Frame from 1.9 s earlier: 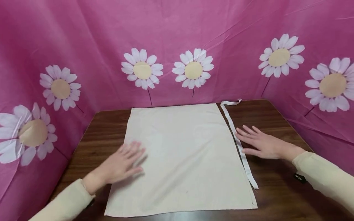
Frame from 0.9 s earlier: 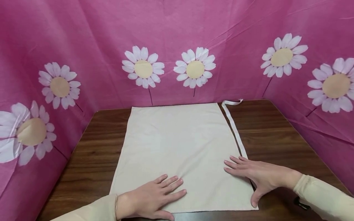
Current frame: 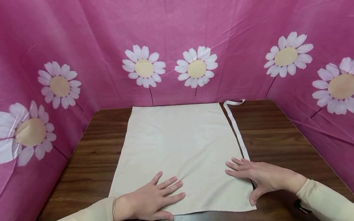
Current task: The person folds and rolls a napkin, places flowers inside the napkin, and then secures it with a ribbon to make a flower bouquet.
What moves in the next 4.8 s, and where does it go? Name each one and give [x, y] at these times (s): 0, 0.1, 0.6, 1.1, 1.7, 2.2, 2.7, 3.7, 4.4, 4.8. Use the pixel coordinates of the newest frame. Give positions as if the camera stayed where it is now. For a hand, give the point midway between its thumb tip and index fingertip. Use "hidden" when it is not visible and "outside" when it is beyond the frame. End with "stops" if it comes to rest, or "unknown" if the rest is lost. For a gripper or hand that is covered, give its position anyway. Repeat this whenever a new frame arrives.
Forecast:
cream cloth napkin: [179, 155] [178, 155] [177, 155] [175, 154] [169, 149] [171, 158] [168, 154] [164, 151] [161, 149] [160, 147]
left hand: [182, 209] [182, 208] [182, 209] [184, 206] [188, 167] [189, 139] [185, 128] [166, 118] [150, 127] [145, 130]
right hand: [244, 191] [242, 188] [237, 177] [234, 163] [215, 140] [198, 133] [196, 128] [203, 116] [212, 116] [218, 114]

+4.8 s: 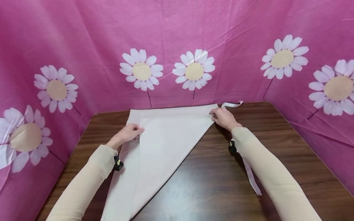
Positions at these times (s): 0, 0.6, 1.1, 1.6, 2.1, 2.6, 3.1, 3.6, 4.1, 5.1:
cream cloth napkin: [158, 150] [158, 149] [157, 147] [159, 147] [160, 145] [157, 143] [158, 142] stops
left hand: [143, 133] [144, 135] [140, 127] [142, 130] [143, 120] [136, 118] [138, 117] stops
right hand: [216, 116] [216, 117] [213, 111] [217, 113] [219, 108] [215, 106] [216, 106] [219, 105] [220, 106] [222, 105]

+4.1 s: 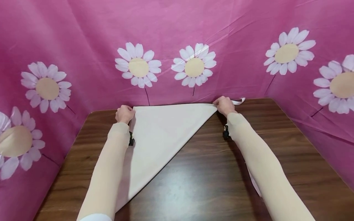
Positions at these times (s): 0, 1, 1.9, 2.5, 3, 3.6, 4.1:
left hand: [135, 112] [135, 113] [163, 135] [164, 149] [171, 174] stops
right hand: [220, 103] [222, 102] [207, 110] [206, 111] [183, 153] [184, 155] [197, 132]

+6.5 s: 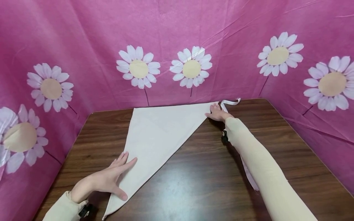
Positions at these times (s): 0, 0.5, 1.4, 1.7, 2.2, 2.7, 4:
left hand: [133, 181] [133, 180] [122, 157] [123, 157] [122, 158] [123, 157] [120, 161]
right hand: [213, 109] [211, 108] [167, 145] [152, 169] [134, 201] outside [124, 206]

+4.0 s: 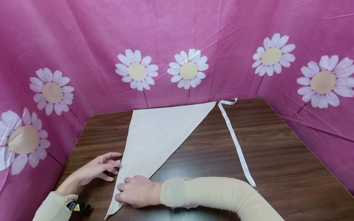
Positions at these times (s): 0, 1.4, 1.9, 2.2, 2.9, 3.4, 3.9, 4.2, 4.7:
left hand: [121, 161] [117, 185] [119, 183] [117, 186] [121, 186] [121, 186] [123, 183] [124, 185] [124, 186]
right hand: [125, 204] [131, 185] [126, 184] [125, 185] [125, 182] [124, 188] [126, 186] stops

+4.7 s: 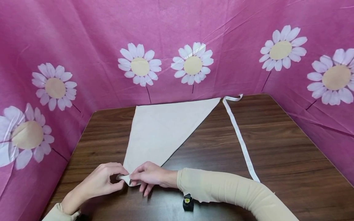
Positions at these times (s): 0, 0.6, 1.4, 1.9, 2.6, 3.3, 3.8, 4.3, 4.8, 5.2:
left hand: [127, 183] [128, 187] [132, 189] [135, 181] [134, 183] [137, 177] [138, 180] [139, 181] [142, 181] [143, 179]
right hand: [130, 182] [133, 187] [137, 186] [138, 180] [141, 176] [140, 178] [144, 176] [145, 177] [147, 182] [151, 180]

